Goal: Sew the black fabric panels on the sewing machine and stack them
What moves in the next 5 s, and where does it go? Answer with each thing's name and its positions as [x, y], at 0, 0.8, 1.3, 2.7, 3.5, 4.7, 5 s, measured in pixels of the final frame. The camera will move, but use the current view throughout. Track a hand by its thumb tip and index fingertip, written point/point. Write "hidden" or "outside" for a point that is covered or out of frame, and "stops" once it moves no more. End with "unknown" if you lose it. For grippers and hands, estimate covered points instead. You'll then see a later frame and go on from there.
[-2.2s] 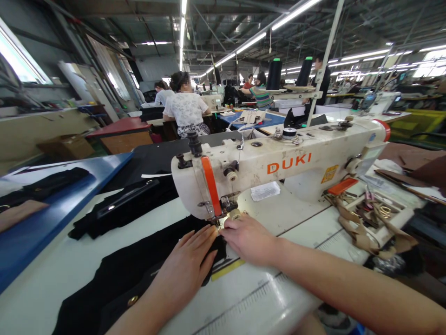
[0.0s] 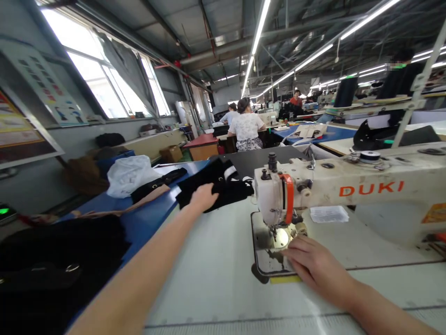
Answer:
black fabric panel: [208, 184] [214, 195] stops
black fabric panel: [52, 274] outside outside [235, 262] [235, 254] [228, 277] [224, 274]
small white label: hidden hidden hidden hidden [329, 209] [268, 260] [272, 259]
left hand: [209, 204]/[208, 197] [89, 287]/[92, 294] [95, 278]/[94, 286] [258, 296]/[269, 264] [256, 290]/[266, 258] [257, 266]/[264, 260] [268, 264]/[273, 261]
right hand: [292, 258]/[283, 262] [290, 266]/[282, 267] [291, 265]/[284, 269] [334, 216]/[334, 220] [338, 218]/[331, 220] [274, 259]/[277, 265] [275, 258]/[281, 266]

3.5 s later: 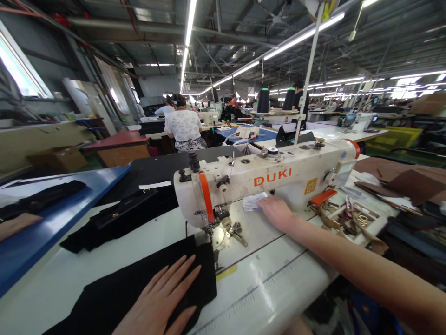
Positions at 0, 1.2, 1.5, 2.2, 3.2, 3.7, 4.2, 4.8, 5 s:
black fabric panel: [139, 291] [109, 333] [111, 329] [110, 319] [122, 295] [120, 298] [121, 301] [135, 285] [136, 285]
small white label: [256, 201] [198, 273] [203, 270] [197, 262] [204, 257] [204, 257] [205, 258] [212, 242] [212, 242]
left hand: [188, 313]/[200, 271] [181, 288]/[193, 275] [195, 278]/[203, 272] [187, 269]/[199, 268] [196, 266]/[207, 262] [196, 265]/[207, 262] [199, 282]/[207, 259] [207, 261]/[214, 243] [208, 261]/[214, 243]
right hand: [263, 207]/[259, 210] [205, 269]/[209, 273] [208, 267]/[214, 272] [210, 300]/[205, 291] [214, 296]/[208, 290] [214, 269]/[211, 269] [214, 264]/[213, 265] [219, 249]/[219, 250] [219, 250]/[219, 250]

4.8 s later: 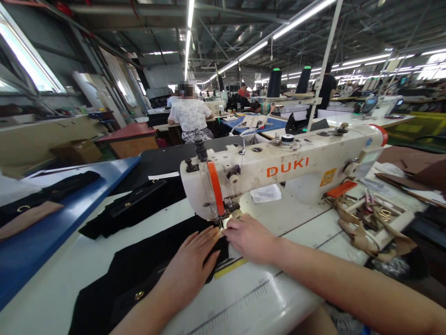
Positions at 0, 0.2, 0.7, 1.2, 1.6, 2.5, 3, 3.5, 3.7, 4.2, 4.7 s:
black fabric panel: [148, 273] [148, 272] [149, 272] [152, 261] [131, 287] [128, 196] [131, 207] stops
black fabric panel: hidden hidden hidden hidden hidden outside outside hidden hidden [112, 328] [123, 315]
small white label: [221, 233] [221, 233] [221, 231] hidden hidden [154, 177] hidden hidden hidden hidden hidden
left hand: [217, 251]/[223, 234] [217, 251]/[223, 234] [217, 251]/[224, 234] [217, 241]/[220, 226] [206, 262]/[212, 239] [146, 205]/[143, 194] outside unknown
right hand: [228, 239]/[228, 240] [228, 240]/[228, 241] [228, 241]/[228, 242] [229, 240]/[231, 242] [231, 240]/[230, 244] [230, 248]/[224, 254] [232, 256]/[223, 262] [232, 256]/[224, 262] [231, 255]/[222, 261] [197, 313]/[193, 295] [200, 277]/[208, 261]

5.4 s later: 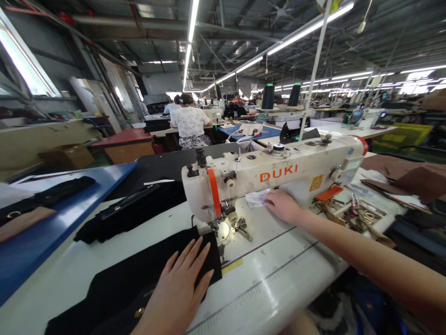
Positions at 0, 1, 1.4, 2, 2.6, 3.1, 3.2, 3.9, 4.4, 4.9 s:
black fabric panel: [143, 287] [139, 290] [140, 292] [135, 304] [131, 301] [133, 295] [134, 295] [137, 292] [139, 291] [144, 279]
small white label: hidden [260, 198] [261, 200] [241, 221] [212, 252] [216, 248] [216, 249] [215, 249] [215, 250] [215, 242]
left hand: [208, 272]/[210, 244] [204, 283]/[206, 259] [203, 287]/[207, 264] [205, 324]/[224, 289] [201, 256]/[210, 257] [207, 260]/[215, 262] [207, 258]/[214, 261] [206, 258]/[217, 255] [205, 258]/[217, 253] [215, 266]/[217, 245]
right hand: [267, 201]/[264, 202] [266, 203]/[267, 205] [272, 205]/[264, 206] [225, 296]/[227, 300] [222, 281]/[217, 280] [223, 283]/[217, 281] [224, 283]/[216, 280] [224, 284]/[217, 280] [223, 261]/[220, 260] [222, 247]/[223, 249]

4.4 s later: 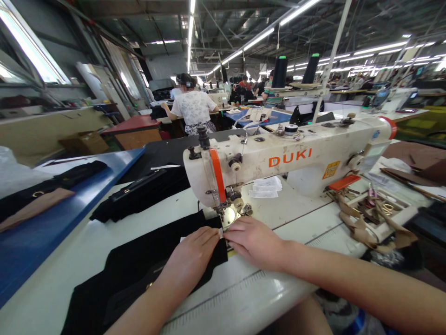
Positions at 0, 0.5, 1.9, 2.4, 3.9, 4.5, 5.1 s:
black fabric panel: [146, 269] [151, 257] [156, 250] [156, 251] [160, 244] [161, 240] [109, 293]
small white label: [220, 234] [219, 226] [222, 223] [221, 226] [221, 220] [198, 238] [167, 262]
left hand: [210, 241]/[222, 237] [220, 248]/[222, 229] [222, 246]/[225, 226] [221, 250]/[223, 230] [221, 240]/[223, 223] [218, 235]/[221, 218] [106, 321]/[130, 287]
right hand: [228, 245]/[225, 244] [226, 231]/[228, 233] [229, 221]/[230, 224] [228, 228]/[227, 228] [229, 230]/[229, 231] [230, 229]/[231, 230] [231, 236]/[226, 240]

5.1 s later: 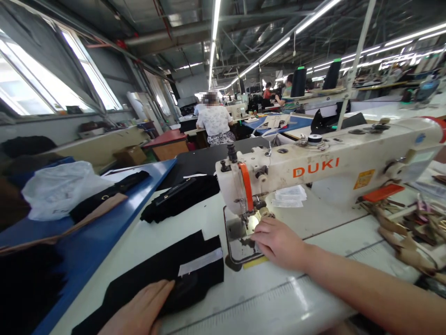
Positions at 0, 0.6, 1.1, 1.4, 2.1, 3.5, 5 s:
black fabric panel: [160, 281] [178, 195] [177, 199] stops
black fabric panel: hidden outside outside hidden hidden [191, 263] [190, 264]
small white label: [201, 262] [184, 178] [184, 178] [184, 178] [184, 178] hidden hidden
small white label: hidden hidden hidden hidden hidden [282, 205] [241, 236]
left hand: [154, 306]/[171, 280] [182, 209]/[177, 194] outside outside outside [231, 264]/[236, 238] [233, 241]/[239, 242]
right hand: [256, 243]/[252, 247] [257, 242]/[251, 250] [256, 249]/[250, 252] [258, 248]/[250, 251] [257, 246]/[251, 254] [297, 204]/[295, 210] [253, 273]/[246, 266]

